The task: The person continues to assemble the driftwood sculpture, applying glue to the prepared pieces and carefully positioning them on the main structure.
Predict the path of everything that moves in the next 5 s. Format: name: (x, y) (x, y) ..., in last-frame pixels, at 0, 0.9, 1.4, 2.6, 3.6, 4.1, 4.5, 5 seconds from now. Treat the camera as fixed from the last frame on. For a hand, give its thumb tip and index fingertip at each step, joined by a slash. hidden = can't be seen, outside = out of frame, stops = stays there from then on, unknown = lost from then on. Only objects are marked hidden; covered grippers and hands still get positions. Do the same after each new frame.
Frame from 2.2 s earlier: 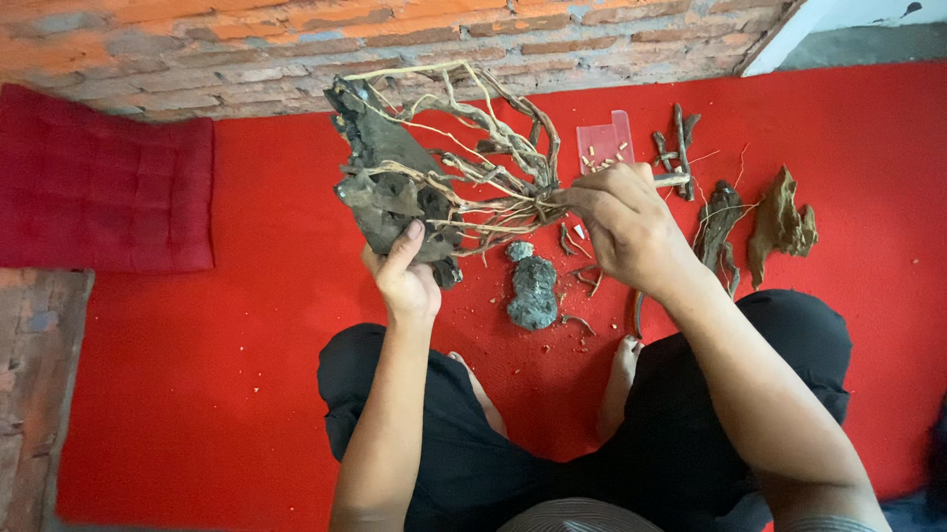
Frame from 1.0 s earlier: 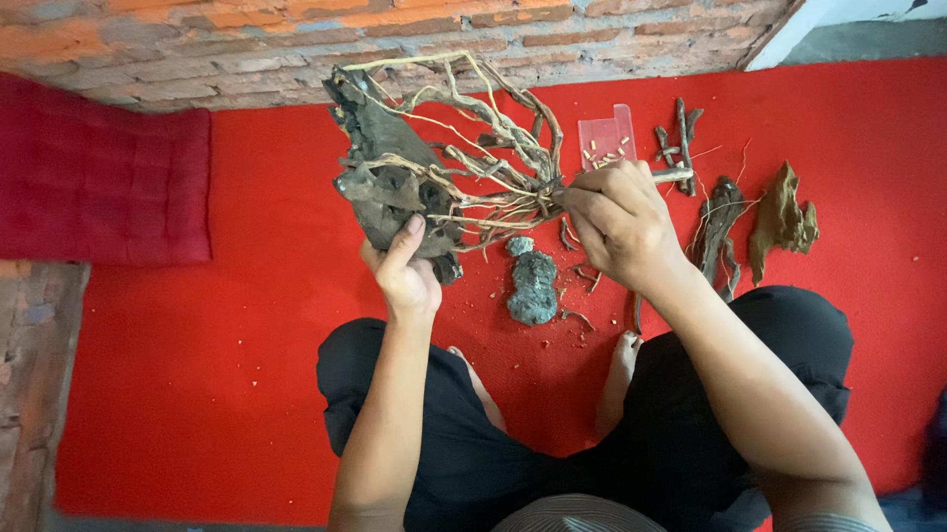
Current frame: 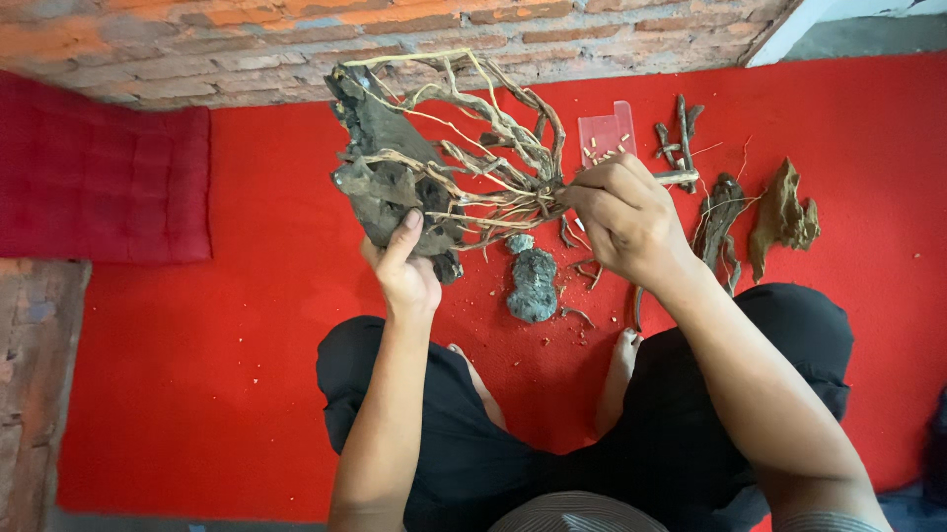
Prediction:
driftwood sculpture with branching roots: (453, 160) (429, 155) (424, 161) (423, 164) (430, 162) (431, 163) (434, 164) (445, 165)
thin pale root twig: (497, 213) (523, 192) (543, 197) (517, 209) (499, 212) (500, 212) (502, 213) (518, 211)
left hand: (414, 211)/(395, 200) (397, 217)/(379, 192) (405, 224)/(386, 207) (390, 221)/(377, 202) (401, 210)/(372, 212) (401, 214)/(377, 213) (404, 209)/(374, 213) (432, 215)/(406, 207)
right hand: (576, 192)/(568, 202) (660, 135)/(639, 155) (685, 143)/(656, 167) (649, 161)/(627, 177) (589, 190)/(584, 201) (595, 182)/(590, 195) (592, 185)/(587, 190) (559, 214)/(558, 206)

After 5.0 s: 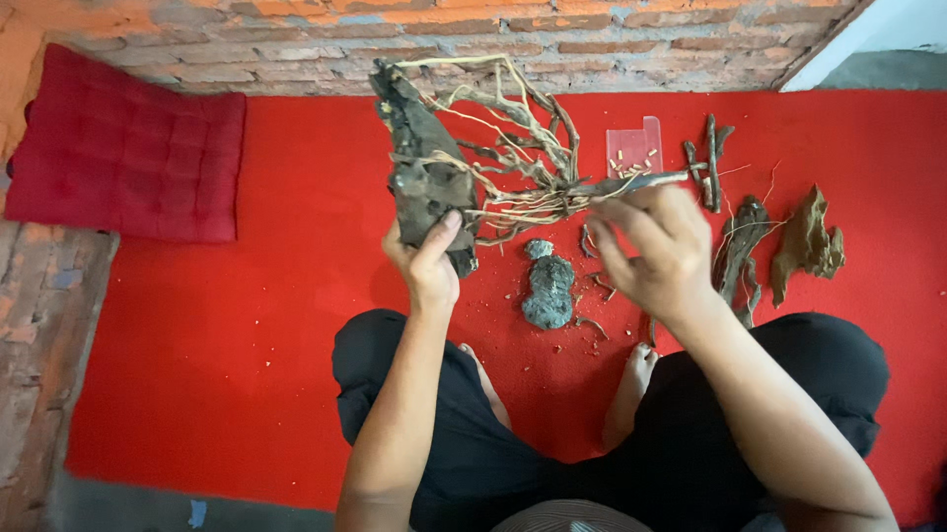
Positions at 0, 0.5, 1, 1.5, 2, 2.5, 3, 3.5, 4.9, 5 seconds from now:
driftwood sculpture with branching roots: (482, 163) (512, 165) (514, 166) (500, 165) (489, 160) (488, 163) (492, 164) (499, 166) (492, 165) (492, 165)
thin pale root twig: (550, 213) (522, 219) (525, 222) (566, 214) (555, 210) (546, 213) (547, 214) (548, 214) (540, 213) (540, 213)
left hand: (465, 210)/(441, 201) (496, 217)/(475, 195) (494, 215)/(474, 195) (474, 218)/(465, 201) (468, 211)/(450, 202) (467, 206)/(450, 199) (474, 209)/(450, 203) (475, 213)/(458, 204) (468, 216)/(447, 208) (469, 217)/(450, 206)
right hand: (593, 217)/(594, 209) (547, 227)/(537, 221) (547, 227)/(543, 224) (639, 213)/(640, 180) (642, 203)/(645, 205) (612, 208)/(614, 216) (605, 209)/(603, 217) (595, 210)/(593, 212) (597, 210)/(602, 210) (597, 210)/(602, 210)

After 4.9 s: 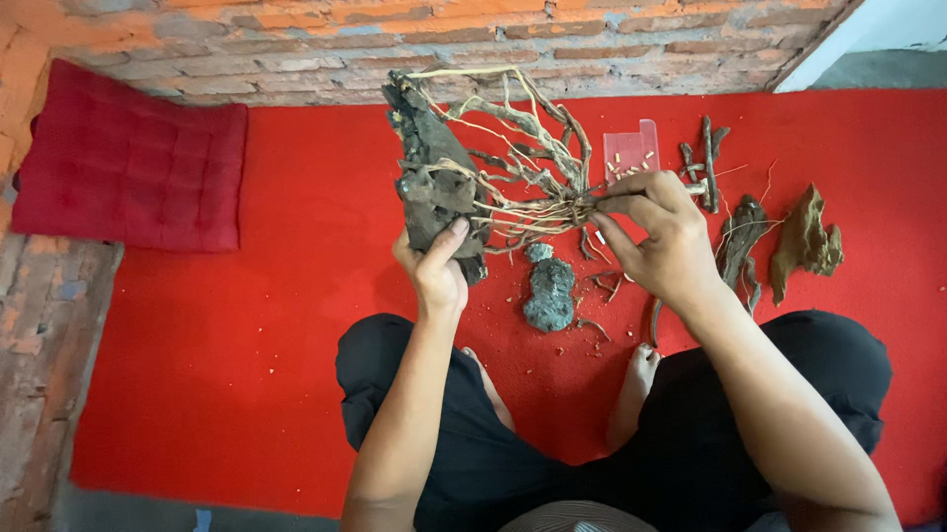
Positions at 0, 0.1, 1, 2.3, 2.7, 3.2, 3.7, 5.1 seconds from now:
driftwood sculpture with branching roots: (490, 168) (490, 169) (485, 168) (513, 171) (517, 174) (517, 174) (512, 171) (485, 183)
thin pale root twig: (539, 214) (539, 215) (534, 221) (542, 205) (546, 203) (543, 209) (542, 212) (510, 218)
left hand: (468, 219)/(447, 211) (469, 220)/(450, 210) (464, 211)/(437, 208) (477, 206)/(456, 190) (447, 201)/(451, 181) (471, 216)/(463, 184) (506, 230)/(460, 179) (471, 197)/(413, 180)
right hand: (594, 211)/(599, 210) (594, 211)/(599, 210) (589, 219)/(593, 213) (605, 209)/(610, 207) (602, 211)/(613, 214) (601, 212)/(610, 217) (602, 216)/(608, 220) (575, 231)/(576, 236)

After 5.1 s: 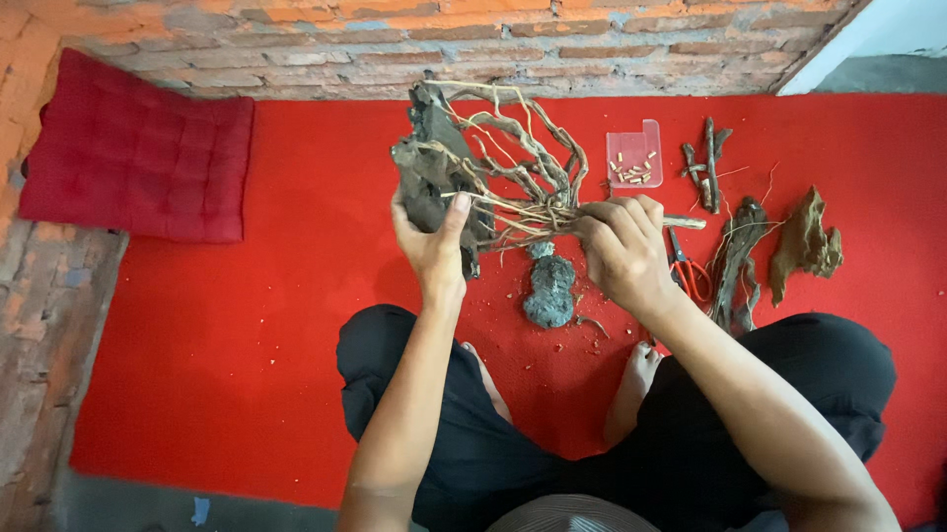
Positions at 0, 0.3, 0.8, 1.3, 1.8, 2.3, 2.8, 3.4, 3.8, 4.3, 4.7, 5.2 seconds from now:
left hand: (474, 188)/(417, 171) (467, 184)/(412, 173) (467, 180)/(411, 175) (463, 182)/(410, 180) (464, 179)/(410, 181) (468, 175)/(416, 179) (487, 187)/(410, 170) (476, 185)/(402, 179) (477, 186)/(402, 174) (476, 189)/(404, 175) (490, 196)/(405, 178) (476, 196)/(398, 180)
right hand: (576, 223)/(576, 228) (569, 230)/(570, 232) (562, 234)/(564, 234) (559, 236)/(561, 236) (558, 239)/(560, 237) (559, 236)/(561, 233) (570, 224)/(574, 223) (565, 228)/(569, 227) (571, 223)/(570, 225) stops

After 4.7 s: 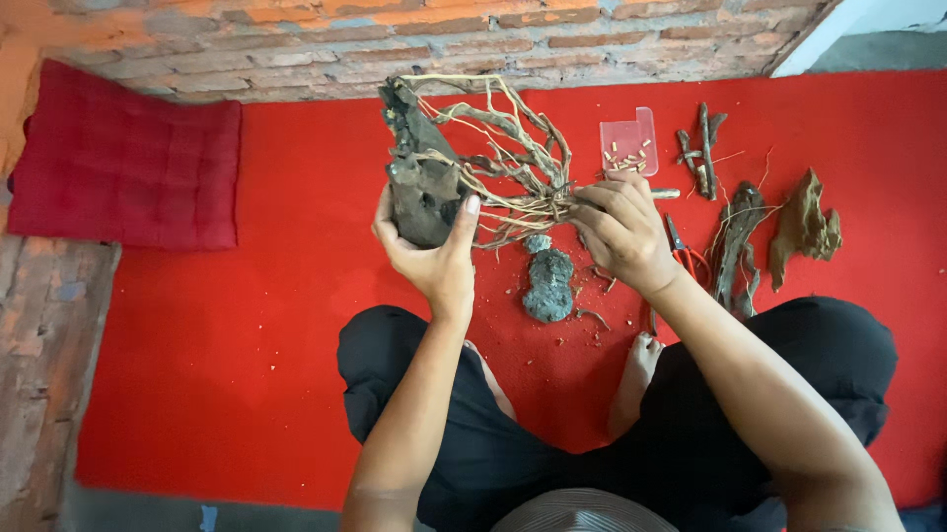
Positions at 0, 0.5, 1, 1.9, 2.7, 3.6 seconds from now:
driftwood sculpture with branching roots: (473, 166) (468, 167) (471, 169) (473, 171) (486, 164) (501, 162)
left hand: (484, 195)/(396, 180) (469, 195)/(388, 182) (469, 190)/(394, 179) (467, 188)/(398, 179) (468, 200)/(409, 174) (510, 239)/(436, 166)
right hand: (570, 215)/(571, 210) (572, 213)/(572, 213) (571, 215)/(570, 216) (568, 221)/(570, 219) (577, 216)/(580, 213) (588, 209)/(591, 207)

